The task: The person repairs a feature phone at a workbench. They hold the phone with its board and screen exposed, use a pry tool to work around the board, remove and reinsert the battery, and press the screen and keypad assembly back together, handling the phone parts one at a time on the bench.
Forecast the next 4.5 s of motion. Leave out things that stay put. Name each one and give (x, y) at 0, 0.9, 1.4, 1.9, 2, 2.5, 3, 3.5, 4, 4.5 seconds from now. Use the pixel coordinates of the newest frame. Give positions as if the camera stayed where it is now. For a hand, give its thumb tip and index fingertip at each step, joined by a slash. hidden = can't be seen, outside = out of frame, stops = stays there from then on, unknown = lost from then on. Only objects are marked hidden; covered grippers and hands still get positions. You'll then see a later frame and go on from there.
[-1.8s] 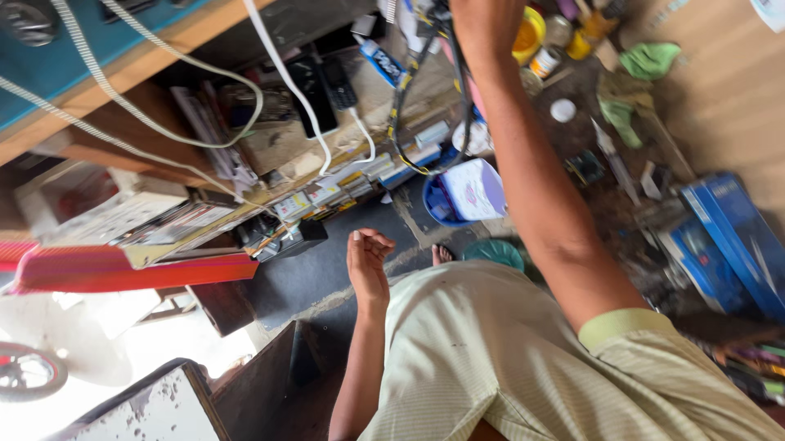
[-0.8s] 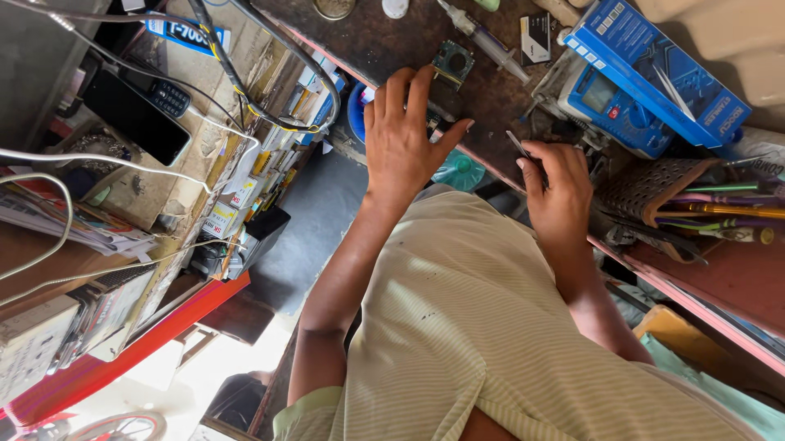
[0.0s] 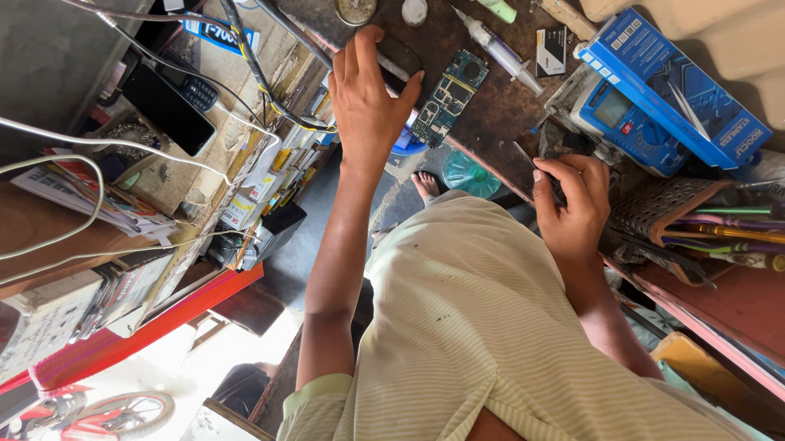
phone circuit board with screen: (449, 98) (455, 85) (323, 214) (273, 374) (277, 407) outside outside outside outside outside
left hand: (418, 75)/(380, 30) (469, 101)/(441, 53) (309, 204)/(345, 163) (274, 353)/(277, 301) (281, 383)/(278, 331) outside outside outside outside outside
right hand: (535, 173)/(538, 161) (548, 174)/(549, 162) (485, 170)/(479, 163) (379, 272)/(363, 263) (363, 321)/(343, 312) (348, 435)/outside outside outside outside outside

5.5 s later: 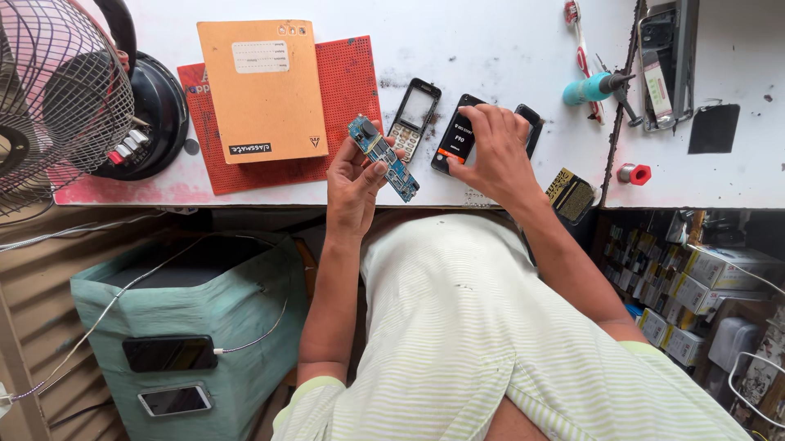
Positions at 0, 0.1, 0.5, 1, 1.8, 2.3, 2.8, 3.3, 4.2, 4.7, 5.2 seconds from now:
phone circuit board with screen: (383, 158) (384, 159) (389, 157) (411, 167) (429, 166) (438, 173) (432, 167) (433, 168) (429, 166) (426, 157) (427, 158)
black and orange phone battery: (457, 138) (465, 130) (526, 134) (505, 207) (478, 165) (447, 167) (442, 168) (441, 171) (437, 177) (435, 168) (436, 168)
left hand: (385, 165)/(375, 125) (386, 166)/(377, 125) (392, 167)/(384, 123) (399, 180)/(414, 127) (428, 177)/(433, 130) (433, 171)/(444, 138) (423, 163)/(439, 131) (422, 165)/(437, 137) (422, 162)/(435, 136) (426, 157)/(427, 125) (423, 154)/(427, 125)
right hand: (454, 164)/(465, 112) (473, 157)/(476, 111) (542, 148)/(528, 120) (516, 211)/(510, 202) (485, 175)/(483, 156) (446, 169)/(445, 134) (456, 198)/(452, 137) (457, 205)/(457, 146) (452, 208)/(450, 144) (436, 220)/(432, 142) (437, 213)/(431, 148)

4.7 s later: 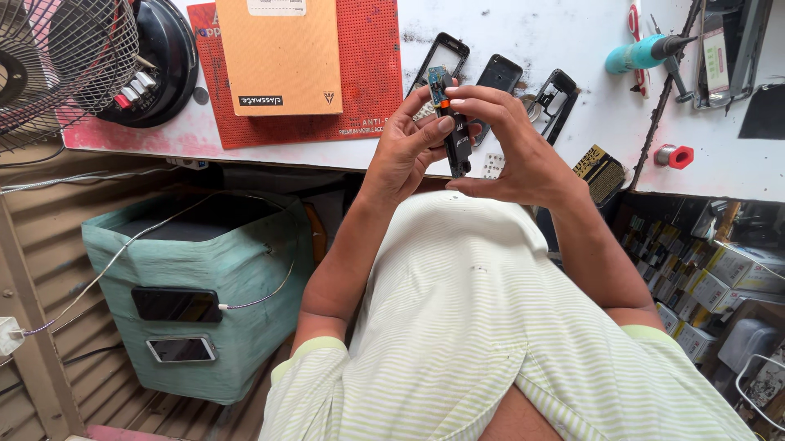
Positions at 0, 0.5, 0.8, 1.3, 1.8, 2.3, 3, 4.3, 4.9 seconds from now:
phone circuit board with screen: (446, 123) (448, 123) (449, 123) (449, 129) (458, 126) (464, 119) (417, 113) (439, 108) (441, 107)
black and orange phone battery: (455, 135) (456, 135) (458, 137) (459, 141) (464, 136) (479, 122) hidden hidden hidden
black tweezers: (562, 119) (562, 119) (562, 119) (562, 119) (562, 119) (562, 119) (562, 119) (522, 168) (523, 164)
left hand: (446, 122)/(451, 87) (444, 118)/(451, 87) (447, 120)/(455, 95) (447, 119)/(461, 106) (440, 129)/(466, 107) (462, 140)/(476, 108) (423, 137)/(418, 106) (444, 136)/(435, 101) (444, 136)/(436, 101)
right hand: (452, 191)/(454, 104) (453, 184)/(454, 111) (453, 187)/(461, 111) (452, 192)/(466, 112) (462, 189)/(486, 101) (470, 178)/(504, 94) (539, 124)/(548, 105) (476, 147)/(483, 139) (477, 145)/(479, 139)

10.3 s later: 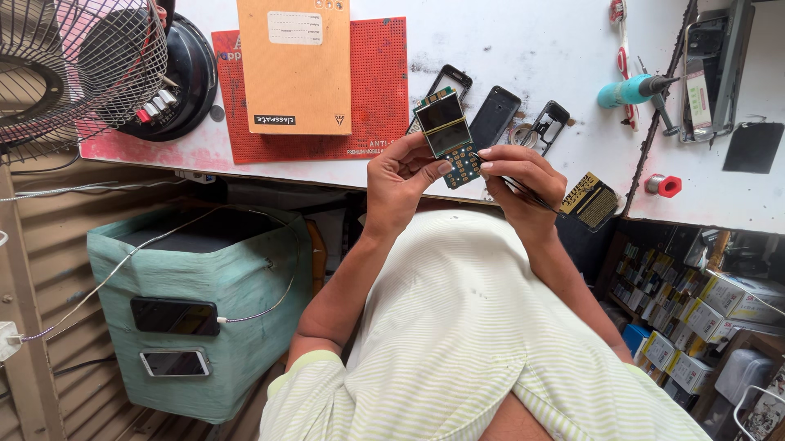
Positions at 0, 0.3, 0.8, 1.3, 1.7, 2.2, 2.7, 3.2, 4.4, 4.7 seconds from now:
black tweezers: (525, 189) (525, 189) (524, 188) (586, 167) (573, 170) stops
right hand: (483, 172)/(486, 167) (481, 173)/(486, 167) (484, 173)/(491, 168) (559, 184)/(591, 160) (558, 186)/(589, 167) (480, 169)/(479, 144) (471, 168)/(470, 153) (474, 166)/(473, 151) (475, 171)/(474, 160) (474, 169)/(476, 160)

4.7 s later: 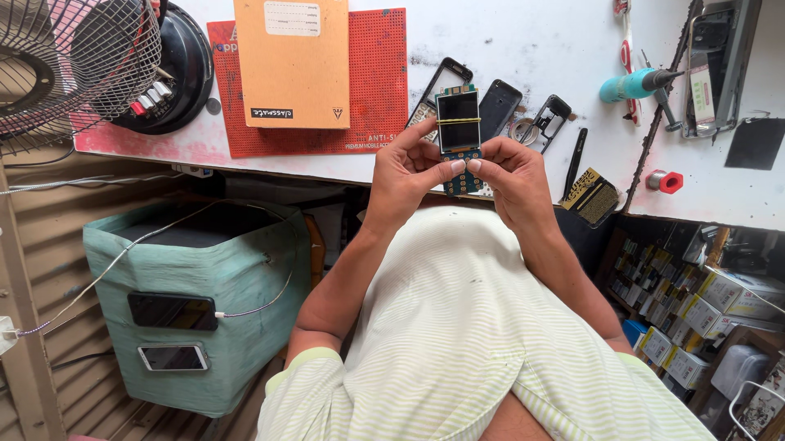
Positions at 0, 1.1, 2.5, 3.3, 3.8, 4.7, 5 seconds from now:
phone circuit board with screen: (459, 138) (461, 128) (428, 120) (456, 123) (456, 127) (415, 134) (421, 120)
black and orange phone battery: hidden hidden (430, 139) (455, 138) (459, 136) hidden hidden
left hand: (457, 168)/(441, 116) (470, 169)/(431, 119) (405, 161)/(410, 155) (431, 161)/(433, 160) (445, 158)/(451, 147) (431, 161)/(414, 123) (433, 148)/(415, 110)
right hand: (474, 164)/(476, 155) (465, 158)/(475, 147) (442, 175)/(439, 147) (444, 176)/(459, 119) (454, 173)/(481, 117) (540, 166)/(552, 145) (556, 194)/(578, 170)

